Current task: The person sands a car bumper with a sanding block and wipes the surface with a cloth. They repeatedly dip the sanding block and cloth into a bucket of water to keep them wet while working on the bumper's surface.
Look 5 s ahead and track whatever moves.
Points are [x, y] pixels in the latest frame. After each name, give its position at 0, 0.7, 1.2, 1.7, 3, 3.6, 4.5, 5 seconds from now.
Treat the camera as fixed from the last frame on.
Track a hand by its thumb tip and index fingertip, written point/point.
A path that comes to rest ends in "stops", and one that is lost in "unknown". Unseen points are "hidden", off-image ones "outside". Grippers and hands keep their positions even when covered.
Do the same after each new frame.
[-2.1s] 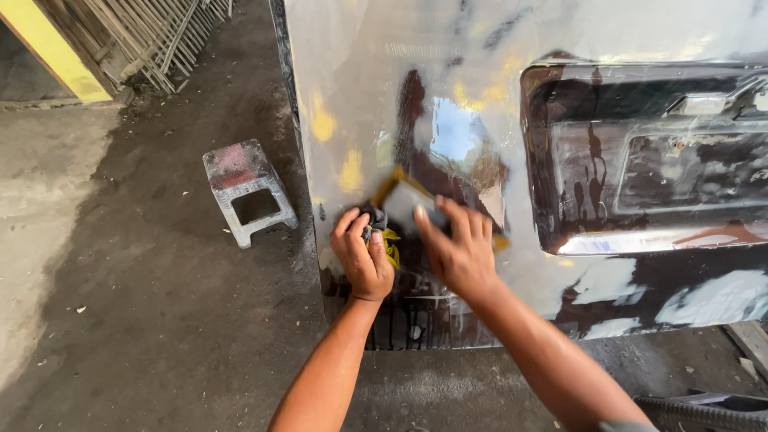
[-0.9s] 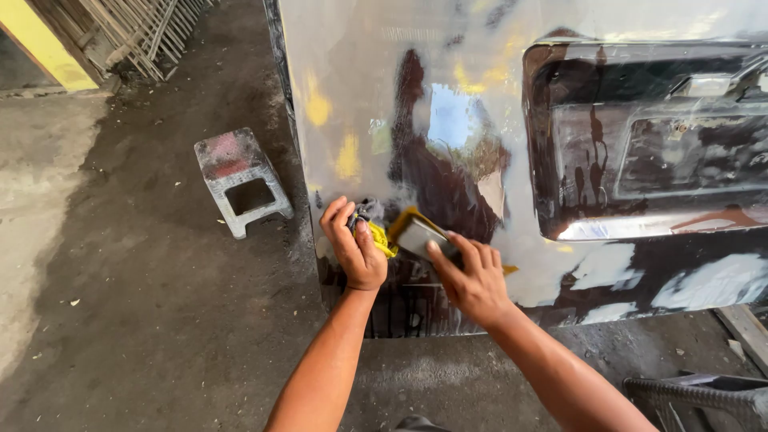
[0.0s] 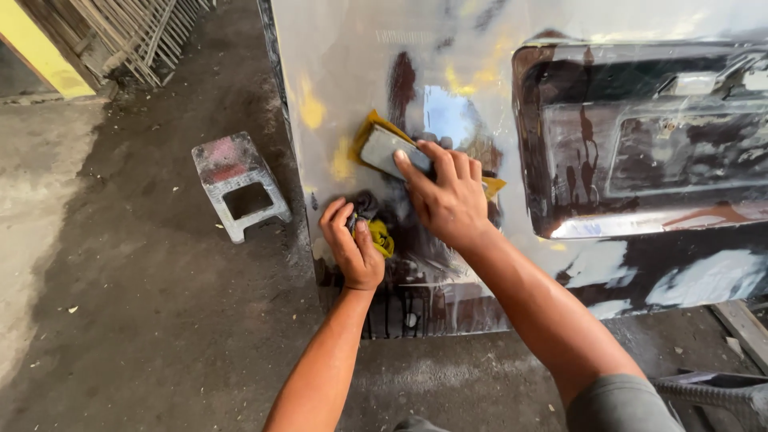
gray sanding block with yellow sandpaper: [418, 167] [458, 138] [437, 127] [469, 110] [552, 199] [567, 230] [485, 171] [457, 211]
dark gray and yellow cloth: [370, 222] [375, 226] [376, 232] [382, 223] [458, 241] [480, 229] [412, 206] [392, 211]
left hand: [359, 219]/[349, 202] [364, 220]/[355, 203] [368, 218]/[358, 201] [386, 223]/[376, 205] [499, 252]/[496, 250] [528, 239]/[526, 232] [415, 203]/[406, 192] [401, 205]/[386, 196]
right hand: [418, 188]/[402, 158] [449, 169]/[445, 134] [428, 163]/[435, 122] [454, 147]/[461, 107] [536, 213]/[568, 180] [556, 235]/[589, 210] [470, 189]/[481, 151] [449, 220]/[441, 192]

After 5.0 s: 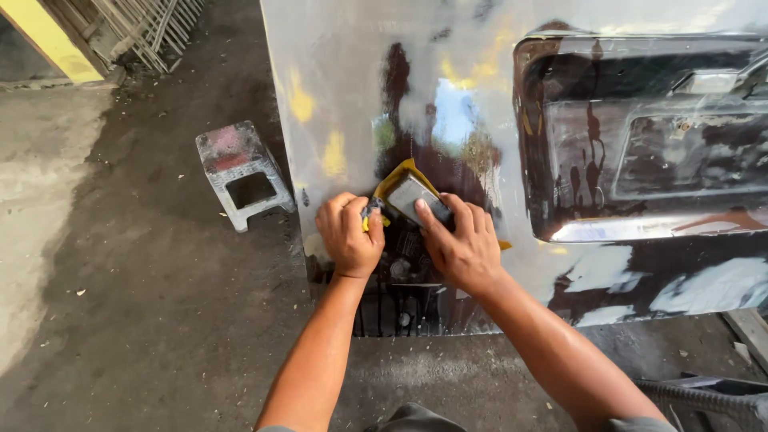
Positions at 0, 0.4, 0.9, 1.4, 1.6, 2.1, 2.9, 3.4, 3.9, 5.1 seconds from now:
gray sanding block with yellow sandpaper: [436, 214] [428, 49] [424, 37] [416, 68] [417, 113] [401, 75] [429, 153] [411, 70] [405, 65] [400, 39]
dark gray and yellow cloth: [370, 212] [374, 212] [378, 212] [378, 208] [388, 213] [389, 209] [379, 201] [380, 199] [371, 198] [371, 198]
left hand: [379, 205]/[364, 196] [381, 206]/[367, 196] [382, 210]/[369, 198] [383, 212]/[375, 198] [388, 212]/[380, 196] [388, 211]/[380, 195] [393, 200]/[382, 186] [381, 200]/[372, 184] [371, 200]/[365, 186] [373, 200]/[363, 185]
right hand: [428, 222]/[418, 194] [416, 79]/[411, 19] [408, 61]/[407, 2] [402, 107]/[401, 50] [404, 144]/[403, 93] [391, 110]/[391, 55] [413, 173]/[414, 124] [398, 103]/[400, 42] [389, 101]/[395, 42] [386, 82]/[386, 17]

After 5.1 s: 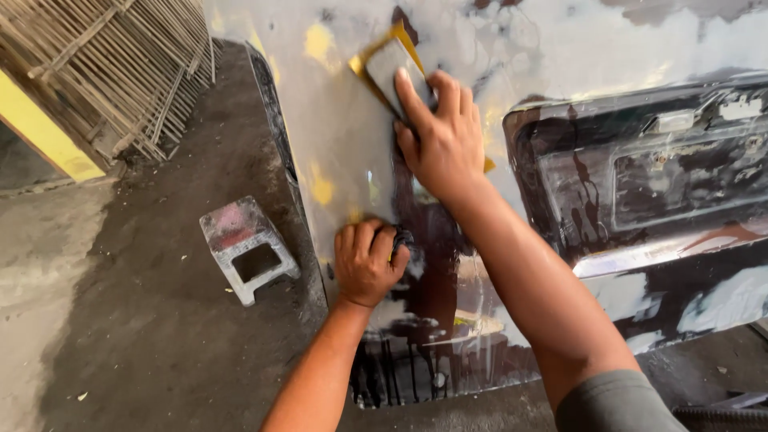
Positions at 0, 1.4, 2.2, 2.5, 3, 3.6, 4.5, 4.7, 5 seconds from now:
gray sanding block with yellow sandpaper: [415, 102] [490, 190] [509, 288] [449, 132] [457, 223] [430, 224] [417, 84] [414, 238] [428, 90]
dark gray and yellow cloth: [400, 241] [410, 240] [413, 242] [413, 247] [412, 251] [407, 270] [409, 274] [408, 280] [415, 276]
left hand: [401, 243]/[391, 231] [412, 241]/[404, 230] [412, 241]/[406, 232] [416, 245]/[407, 233] [416, 253]/[408, 245] [412, 274]/[401, 265] [412, 278]/[403, 267] [414, 283]/[404, 272] [414, 285]/[406, 274]
right hand: [405, 138]/[402, 87] [472, 211]/[485, 171] [493, 291]/[502, 263] [436, 162]/[442, 115] [452, 239]/[443, 203] [425, 236]/[405, 207] [407, 123]/[401, 67] [414, 239]/[394, 213] [416, 137]/[408, 90]

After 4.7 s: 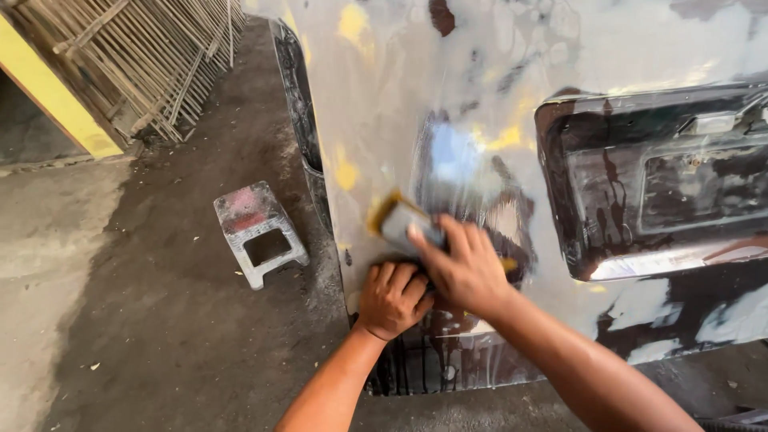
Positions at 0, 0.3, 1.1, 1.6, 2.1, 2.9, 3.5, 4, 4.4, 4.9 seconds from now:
gray sanding block with yellow sandpaper: [434, 245] [457, 95] [470, 206] [496, 250] [547, 236] [509, 112] [482, 144] [476, 207] [471, 222] [460, 181]
dark gray and yellow cloth: [425, 286] [431, 281] [424, 278] [466, 117] [464, 183] [461, 269] [462, 277] [457, 279] [455, 270] [448, 250]
left hand: [430, 289]/[421, 278] [430, 291]/[423, 279] [430, 288]/[422, 273] [470, 123]/[461, 118] [487, 248]/[476, 252] [460, 277]/[456, 264] [461, 286]/[456, 272] [460, 286]/[455, 272] [461, 286]/[454, 273] [448, 260]/[443, 245]
right hand: [433, 245]/[415, 218] [442, 142]/[437, 95] [460, 221]/[464, 182] [481, 271]/[508, 239] [533, 253]/[572, 221] [489, 137]/[505, 86] [474, 173]/[470, 129] [467, 216]/[465, 178] [465, 231]/[459, 193] [459, 200]/[452, 165]

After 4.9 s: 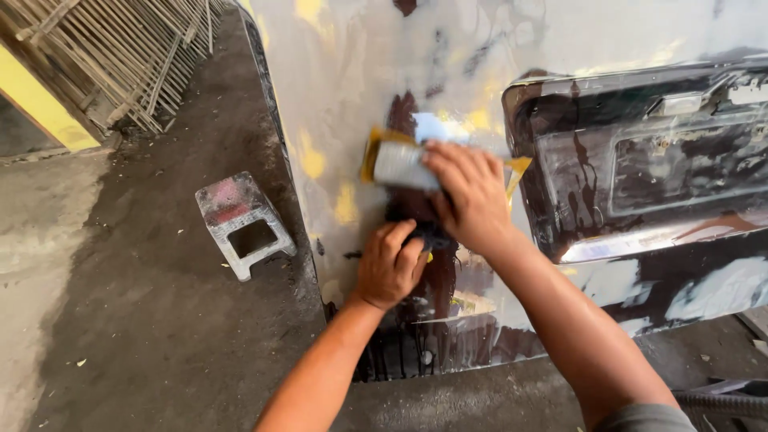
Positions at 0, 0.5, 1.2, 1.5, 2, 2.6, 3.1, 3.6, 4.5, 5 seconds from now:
gray sanding block with yellow sandpaper: [434, 169] [437, 200] [436, 201] [411, 133] [496, 259] [505, 251] [516, 267] [508, 267] [473, 138] [479, 144]
dark gray and yellow cloth: [426, 240] [434, 246] [482, 222] [467, 162] [570, 242] [573, 244] [577, 226] [574, 229] stops
left hand: [427, 251]/[421, 236] [438, 244]/[426, 201] [435, 226]/[416, 201] [425, 163]/[406, 124] [472, 263]/[500, 240] [485, 250]/[515, 229] [493, 265]/[527, 246] [485, 260]/[519, 248] [475, 187]/[490, 151] [476, 185]/[496, 150]
right hand: [434, 189]/[425, 153] [436, 281]/[443, 259] [485, 226]/[491, 200] [459, 179]/[478, 166] [571, 235]/[585, 233] [583, 236]/[586, 232] [587, 216]/[590, 211] stops

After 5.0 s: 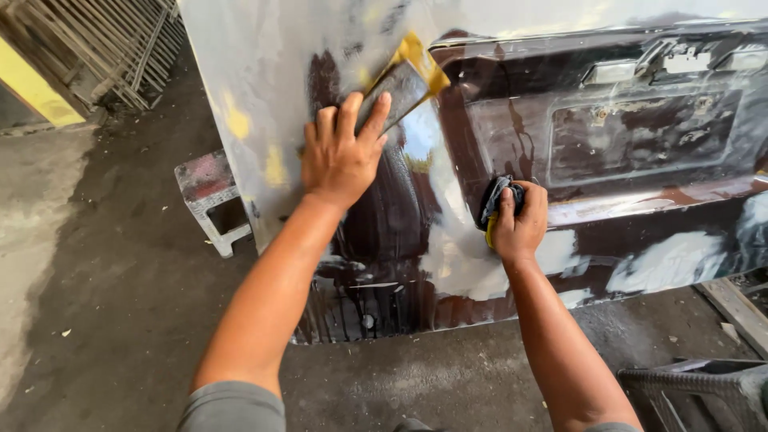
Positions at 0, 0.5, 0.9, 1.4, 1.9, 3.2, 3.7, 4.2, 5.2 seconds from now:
gray sanding block with yellow sandpaper: [384, 103] [392, 137] [417, 244] [339, 121] [320, 119] [442, 289] [486, 272] [506, 278] [445, 289]
dark gray and yellow cloth: [498, 203] [500, 205] [504, 207] [332, 223] [412, 231] [557, 199] [609, 214] [532, 199] [625, 225]
left hand: [387, 147]/[398, 109] [392, 171]/[408, 138] [403, 235]/[434, 228] [339, 150]/[334, 109] [327, 151]/[323, 111] [428, 291]/[462, 279] [471, 280]/[500, 265] [499, 286]/[525, 270] [435, 292]/[468, 281]
right hand: [509, 190]/[516, 186] [507, 194]/[515, 189] [503, 203]/[519, 189] [338, 265]/[328, 240] [420, 261]/[408, 242] [540, 220]/[555, 196] [591, 216]/[620, 199] [531, 226]/[530, 206] [613, 224]/[642, 215]

